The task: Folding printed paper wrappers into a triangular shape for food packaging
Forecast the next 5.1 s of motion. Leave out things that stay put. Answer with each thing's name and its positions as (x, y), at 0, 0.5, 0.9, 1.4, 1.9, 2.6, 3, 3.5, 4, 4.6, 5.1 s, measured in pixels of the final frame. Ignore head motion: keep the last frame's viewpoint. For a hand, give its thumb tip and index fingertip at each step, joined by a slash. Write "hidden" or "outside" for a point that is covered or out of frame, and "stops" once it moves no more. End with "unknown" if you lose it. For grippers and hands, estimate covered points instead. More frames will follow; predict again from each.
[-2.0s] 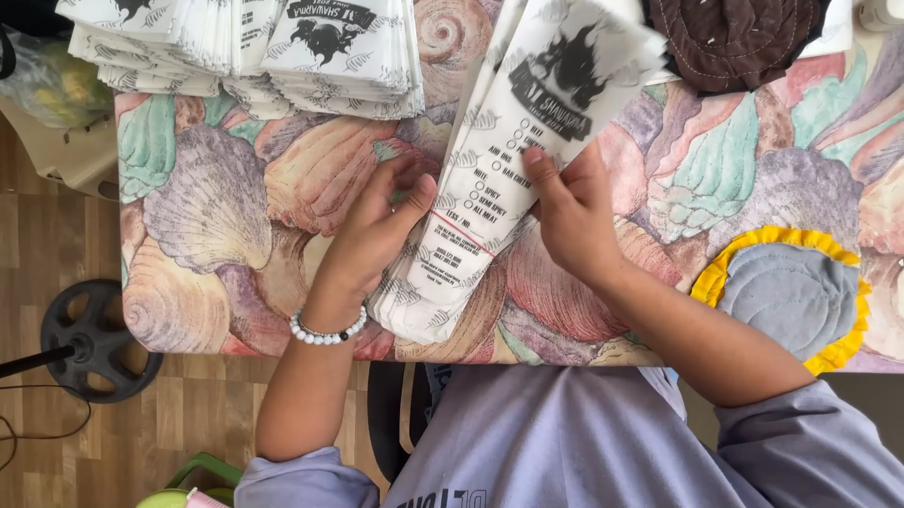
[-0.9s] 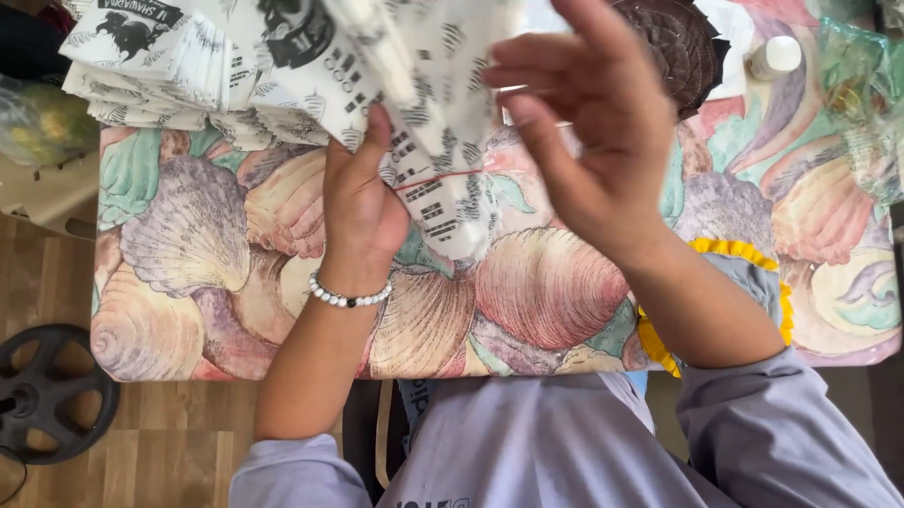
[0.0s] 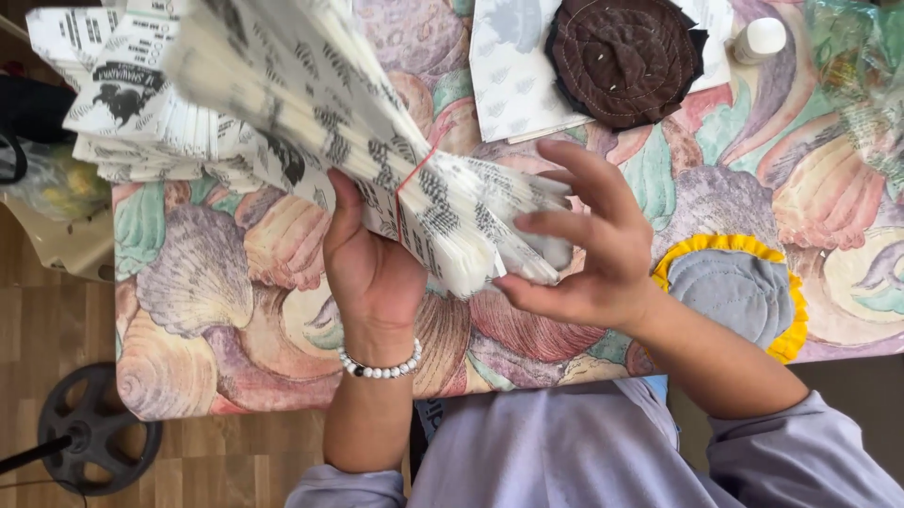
rubber-banded bundle of folded wrappers: (360, 134) (330, 155) (315, 179) (310, 164) (331, 151) (461, 116) (513, 145) (560, 157) (526, 157) (453, 186) (505, 217)
left hand: (339, 179)/(361, 142) (350, 205)/(371, 159) (362, 215)/(375, 174) (383, 217)/(381, 170) (382, 201)/(384, 151) (504, 200)/(458, 134) (544, 224)/(409, 117) (565, 257)/(380, 144) (515, 192)/(462, 131) (405, 155)/(376, 128) (467, 172)/(436, 134)
right hand: (500, 278)/(524, 220) (528, 291)/(539, 234) (554, 237)/(552, 219) (513, 238)/(508, 182) (536, 206)/(528, 174) (541, 189)/(558, 75) (532, 209)/(528, 163) (627, 191)/(611, 194) (526, 210)/(521, 177) (507, 264)/(493, 231) (526, 305)/(515, 218)

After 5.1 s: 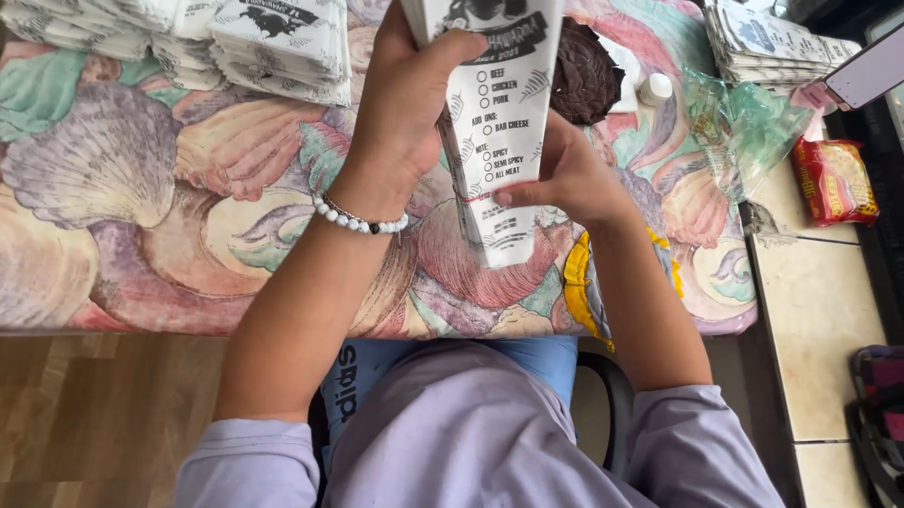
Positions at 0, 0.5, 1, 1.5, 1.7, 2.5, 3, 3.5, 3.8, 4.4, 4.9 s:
rubber-banded bundle of folded wrappers: (497, 106) (512, 122) (519, 120) (520, 116) (520, 114) (532, 121) (522, 107) (536, 122) (541, 121) (570, 137) (545, 106)
left hand: (483, 41)/(460, 6) (513, 59)/(499, 38) (519, 56)/(501, 33) (519, 55)/(504, 41) (527, 61)/(509, 47) (534, 68)/(522, 41) (515, 63)/(492, 20) (517, 100)/(477, 6) (535, 81)/(491, 5) (570, 182)/(463, 34) (563, 161)/(494, 52)
right hand: (497, 201)/(496, 128) (515, 216)/(510, 131) (523, 183)/(530, 93) (514, 194)/(526, 100) (466, 174)/(545, 87) (530, 158)/(560, 77) (518, 200)/(526, 158) (542, 181)/(583, 94) (579, 166)/(575, 99) (584, 191)/(603, 142) (586, 125)/(576, 0)

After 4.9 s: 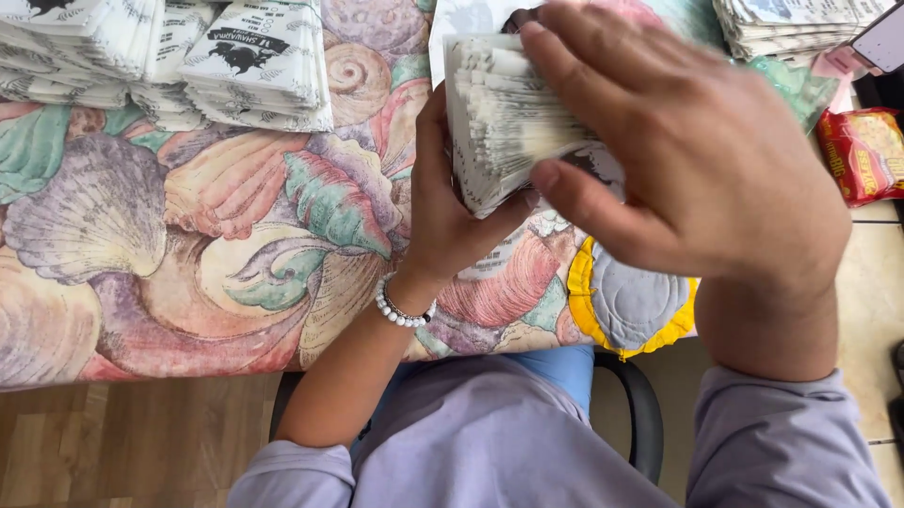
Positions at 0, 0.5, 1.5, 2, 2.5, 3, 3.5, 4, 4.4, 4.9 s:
rubber-banded bundle of folded wrappers: (508, 141) (527, 151) (332, 148) (501, 102) (471, 91) (499, 112) (512, 135) (503, 130) (507, 123) (452, 106)
left hand: (540, 190)/(456, 79) (534, 185)/(478, 99) (470, 177)/(457, 213) (425, 163)/(368, 16) (480, 142)/(449, 88) (492, 161)/(452, 115) (450, 153)/(439, 138) (479, 137)/(431, 94) (457, 141)/(442, 141) (440, 131)/(411, 100)
right hand: (541, 175)/(526, 30) (573, 134)/(528, 10) (485, 260)/(496, 111) (511, 110)/(513, 57) (462, 127)/(486, 61) (478, 115)/(477, 87) (502, 140)/(484, 140) (475, 136)/(463, 143) (469, 135)/(462, 145) (451, 138)/(450, 155)

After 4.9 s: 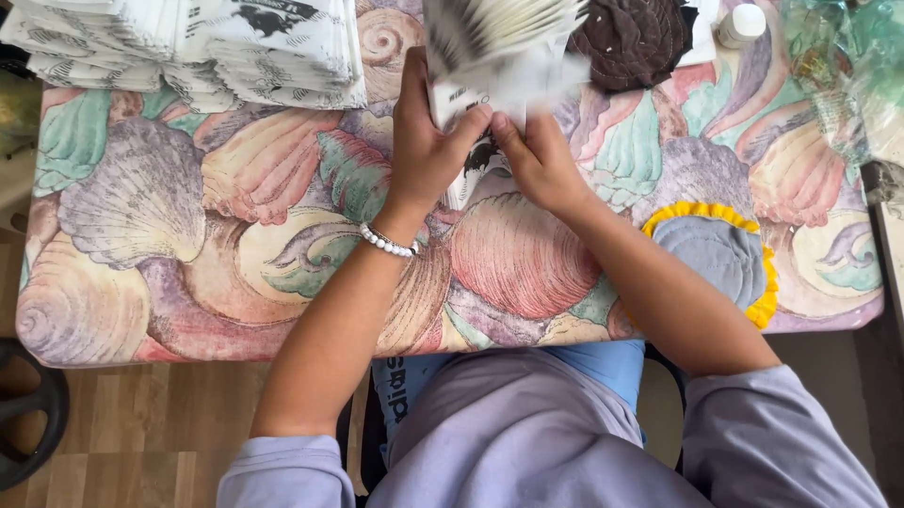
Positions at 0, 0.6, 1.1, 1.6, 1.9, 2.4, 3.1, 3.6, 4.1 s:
rubber-banded bundle of folded wrappers: (497, 78) (596, 105) (579, 101) (568, 97) (570, 96) (553, 109) (539, 51) (552, 61) (541, 107)
left hand: (484, 107)/(452, 72) (526, 144)/(508, 103) (509, 130)/(480, 108) (489, 124)/(462, 60) (495, 123)/(473, 101) (506, 121)/(476, 89) (507, 127)/(458, 82) (461, 103)/(497, 87) (500, 140)/(502, 82)
right hand: (495, 114)/(493, 132) (525, 120)/(519, 49) (552, 139)/(547, 95) (563, 165)/(558, 131) (558, 172)/(552, 142) (559, 171)/(551, 149) (559, 104)/(547, 87) (566, 72)/(548, 63) (564, 79)/(528, 72)

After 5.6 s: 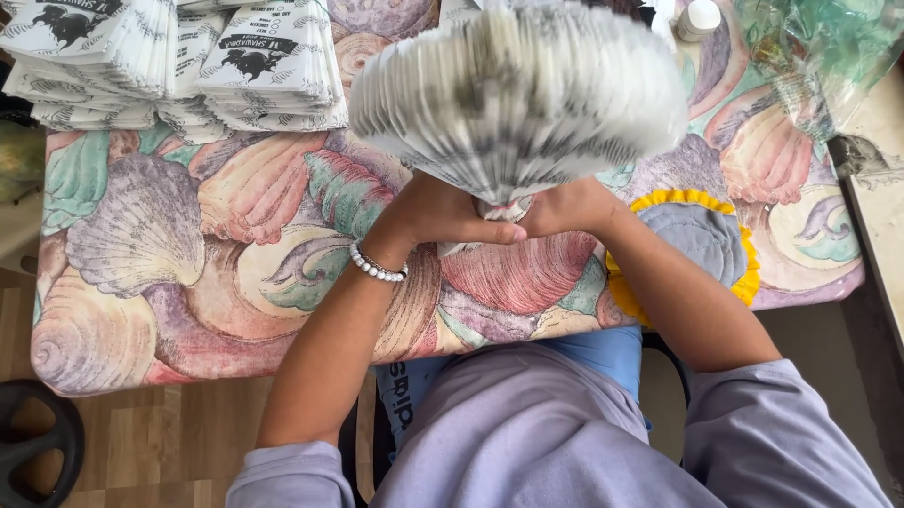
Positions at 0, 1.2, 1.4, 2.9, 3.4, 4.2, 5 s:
rubber-banded bundle of folded wrappers: (511, 134) outside outside (238, 10) stops
round dark brown cloth pad: (621, 11) (621, 11) (621, 11) outside (641, 11) stops
unfolded printed paper wrapper: (639, 10) (639, 10) (639, 10) (550, 2) outside (522, 12) (521, 17)
right hand: (514, 242)/(501, 229) outside outside (617, 13)/(616, 3) (541, 63)/(542, 53) (520, 76)/(514, 59) (524, 65)/(526, 59)

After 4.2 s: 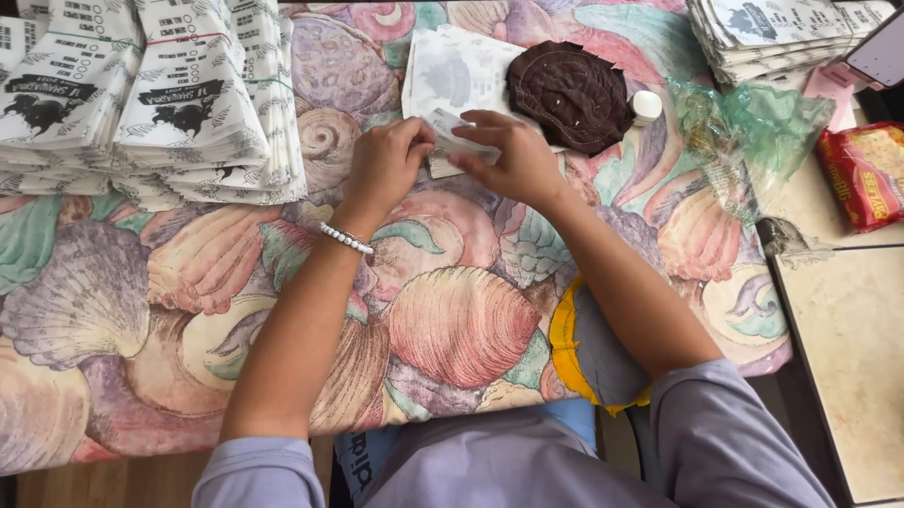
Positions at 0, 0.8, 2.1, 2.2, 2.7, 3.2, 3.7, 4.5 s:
unfolded printed paper wrapper: (459, 96) (465, 103) (408, 118) (389, 140) (398, 231) (411, 230) (417, 206) (427, 227)
left hand: (435, 144)/(433, 142) (439, 144)/(432, 131) (338, 108)/(338, 90) (306, 129)/(304, 97) (328, 205)/(309, 177) (338, 209)/(325, 192) (335, 220)/(324, 186) (317, 217)/(323, 207)
right hand: (459, 152)/(453, 136) (464, 140)/(467, 134) (503, 110)/(535, 61) (499, 119)/(541, 43) (492, 178)/(521, 115) (502, 179)/(535, 114) (506, 176)/(542, 112) (509, 183)/(542, 118)

